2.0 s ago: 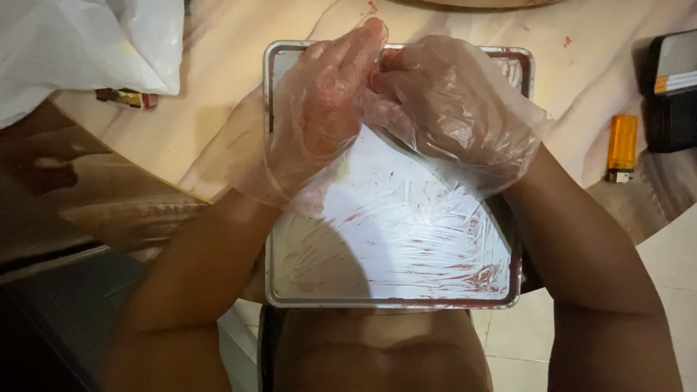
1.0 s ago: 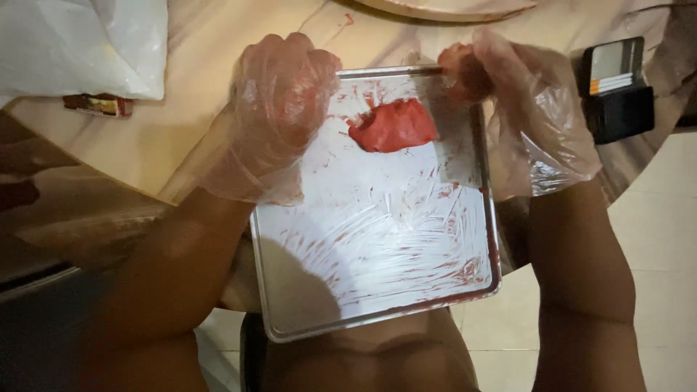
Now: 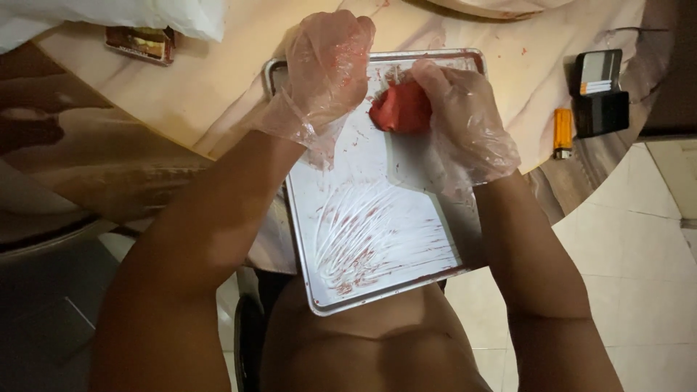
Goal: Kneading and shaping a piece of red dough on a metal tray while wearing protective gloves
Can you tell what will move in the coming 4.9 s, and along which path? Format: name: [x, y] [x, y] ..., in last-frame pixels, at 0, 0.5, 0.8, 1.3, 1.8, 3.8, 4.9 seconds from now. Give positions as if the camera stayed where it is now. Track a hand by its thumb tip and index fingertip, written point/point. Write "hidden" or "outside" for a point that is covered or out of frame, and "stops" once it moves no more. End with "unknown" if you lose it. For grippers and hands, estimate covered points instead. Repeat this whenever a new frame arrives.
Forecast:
red dough: [403, 108] [387, 110] [395, 109] [395, 105] [390, 122] [410, 127] [387, 133]
rectangular metal tray: [387, 176] [384, 176] [384, 169] [388, 154] [389, 160] [396, 164] [401, 173]
left hand: [325, 41]/[335, 42] [343, 59]/[344, 55] [328, 36]/[342, 49] [348, 21]/[345, 39] [345, 27]/[347, 49] [333, 30]/[338, 47] [329, 54]/[351, 62]
right hand: [420, 69]/[430, 100] [393, 62]/[403, 101] [483, 43]/[455, 61] [424, 55]/[391, 55] [404, 98]/[391, 107] [446, 87]/[412, 93] [386, 144]/[392, 152]

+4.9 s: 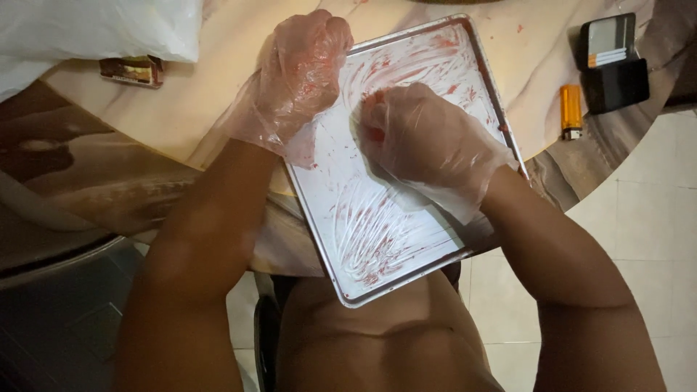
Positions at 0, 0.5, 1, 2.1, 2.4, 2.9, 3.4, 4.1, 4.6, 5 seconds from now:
red dough: [383, 120] [486, 49] [416, 104] [416, 104] [416, 104] [416, 105] [425, 105] [401, 93] [413, 83] [408, 57]
rectangular metal tray: [399, 159] [391, 159] [393, 154] [390, 153] [394, 149] [388, 153] [387, 154] [392, 158] [388, 153] [388, 149]
left hand: [305, 59]/[328, 62] [309, 42]/[317, 42] [298, 47]/[310, 50] [280, 60]/[295, 71] [288, 49]/[312, 64] [303, 43]/[310, 61] [308, 32]/[309, 39] [328, 52]/[316, 62] [315, 46]/[306, 56] [327, 33]/[329, 47]
right hand: [380, 133]/[387, 139] [438, 86]/[439, 36] [527, 3]/[507, 14] [508, 122]/[520, 132] [517, 205]/[518, 195] [439, 116]/[427, 105] [476, 116]/[473, 127] [373, 101]/[389, 72] [389, 83]/[384, 68] [449, 24]/[443, 13]

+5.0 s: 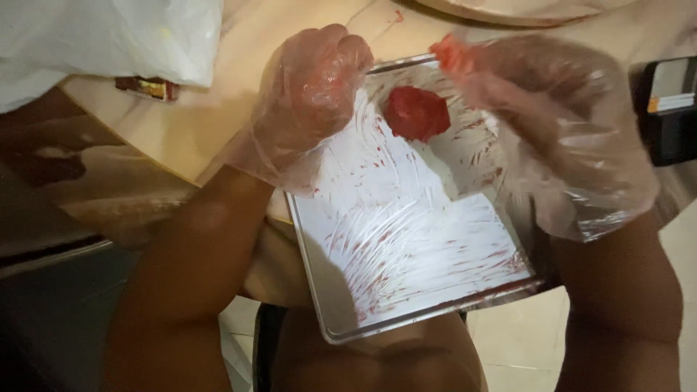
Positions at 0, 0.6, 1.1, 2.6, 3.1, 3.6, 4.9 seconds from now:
red dough: [416, 113] [381, 121] [220, 305] [563, 135] [510, 121] [492, 134] [478, 91]
rectangular metal tray: [394, 194] [409, 209] stops
left hand: [343, 66]/[344, 80] [392, 167]/[381, 127] [257, 300]/[236, 305] [556, 70]/[486, 7] [416, 102]/[436, 11] [406, 81]/[447, 8] [349, 86]/[416, 35]
right hand: [466, 83]/[461, 70] [362, 88]/[353, 112] [146, 278]/[179, 272] [539, 68]/outside [485, 107]/[423, 53] [454, 116]/[416, 19] outside

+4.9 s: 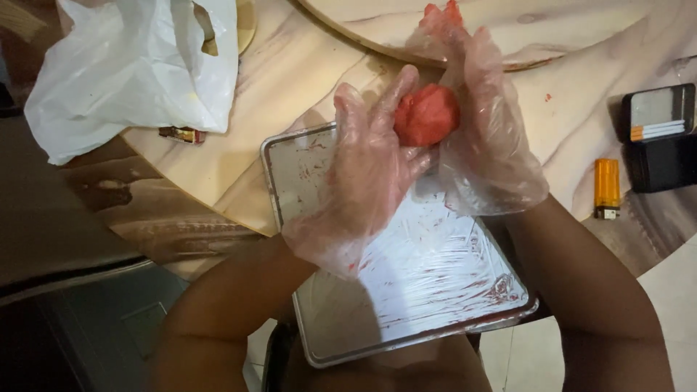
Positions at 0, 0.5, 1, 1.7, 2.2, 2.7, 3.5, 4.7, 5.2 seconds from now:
red dough: [426, 115] [416, 138] [438, 124] [404, 145] [436, 116] [400, 158] [400, 158] [443, 157] [434, 155]
left hand: [336, 97]/[410, 71] [343, 114]/[413, 60] [342, 104]/[423, 81] [321, 103]/[411, 83] [328, 99]/[406, 77] [338, 102]/[417, 83] [333, 99]/[413, 67] [392, 145]/[403, 118] [347, 120]/[360, 126]
right hand: [465, 22]/[420, 33] [404, 112]/[400, 63] [411, 132]/[440, 54] [394, 74]/[416, 33] [505, 73]/[409, 90] [422, 111]/[390, 59] [377, 138]/[378, 64] [447, 102]/[436, 167] [400, 132]/[430, 135]

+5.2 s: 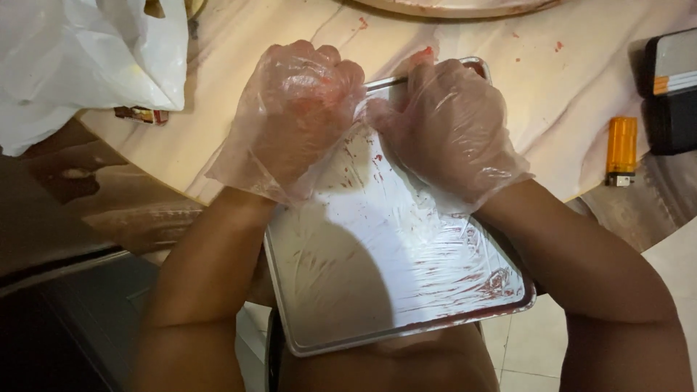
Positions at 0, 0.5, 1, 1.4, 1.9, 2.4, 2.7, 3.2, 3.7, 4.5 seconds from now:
red dough: [417, 123] [410, 120] [411, 119] [412, 111] [359, 119] [360, 124] [356, 119] [362, 118] [368, 116] [373, 114]
rectangular metal tray: [387, 207] [379, 185] [377, 185] [375, 183] [370, 184] [365, 184] [362, 181] [373, 182] [360, 182] [363, 177]
left hand: [322, 84]/[337, 90] [306, 70]/[316, 71] [312, 72]/[315, 73] [311, 69]/[315, 69] [305, 71]/[312, 76] [324, 71]/[313, 74] [307, 69]/[307, 73] [315, 77]/[321, 75] [317, 51]/[314, 64] [376, 199]/[384, 101]
right hand: [382, 95]/[419, 97] [404, 99]/[406, 117] [395, 148]/[386, 94] [396, 108]/[405, 93] [383, 118]/[360, 72] [347, 158]/[321, 84] [356, 120]/[337, 62] [340, 177]/[304, 101] [402, 163]/[406, 67] [377, 166]/[367, 75]

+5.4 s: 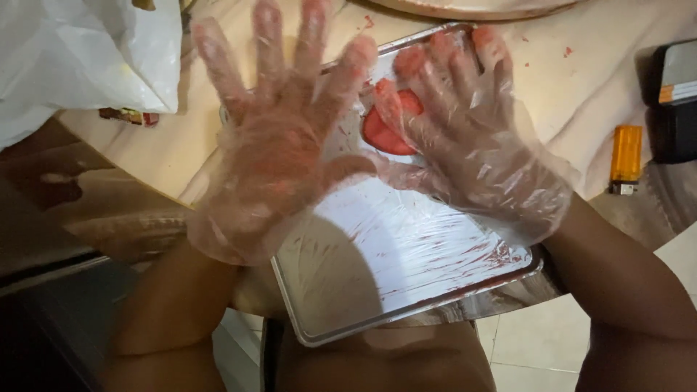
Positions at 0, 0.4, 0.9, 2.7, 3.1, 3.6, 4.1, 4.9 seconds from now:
red dough: [394, 123] [392, 124] [402, 124] [412, 121] [409, 119] [398, 124] [409, 126] [410, 127]
left hand: [383, 152]/[360, 51] [365, 162]/[351, 47] [397, 193]/[394, 102] [414, 220]/[428, 106] [393, 195]/[404, 106] [383, 199]/[392, 101] [401, 177]/[404, 73] [430, 157]/[414, 78]
right hand: [379, 184]/[385, 90] [368, 188]/[371, 97] [397, 175]/[396, 67] [527, 101]/outside [404, 151]/[435, 154] [374, 132]/[417, 37] [414, 121]/[429, 62] [385, 153]/[418, 115]

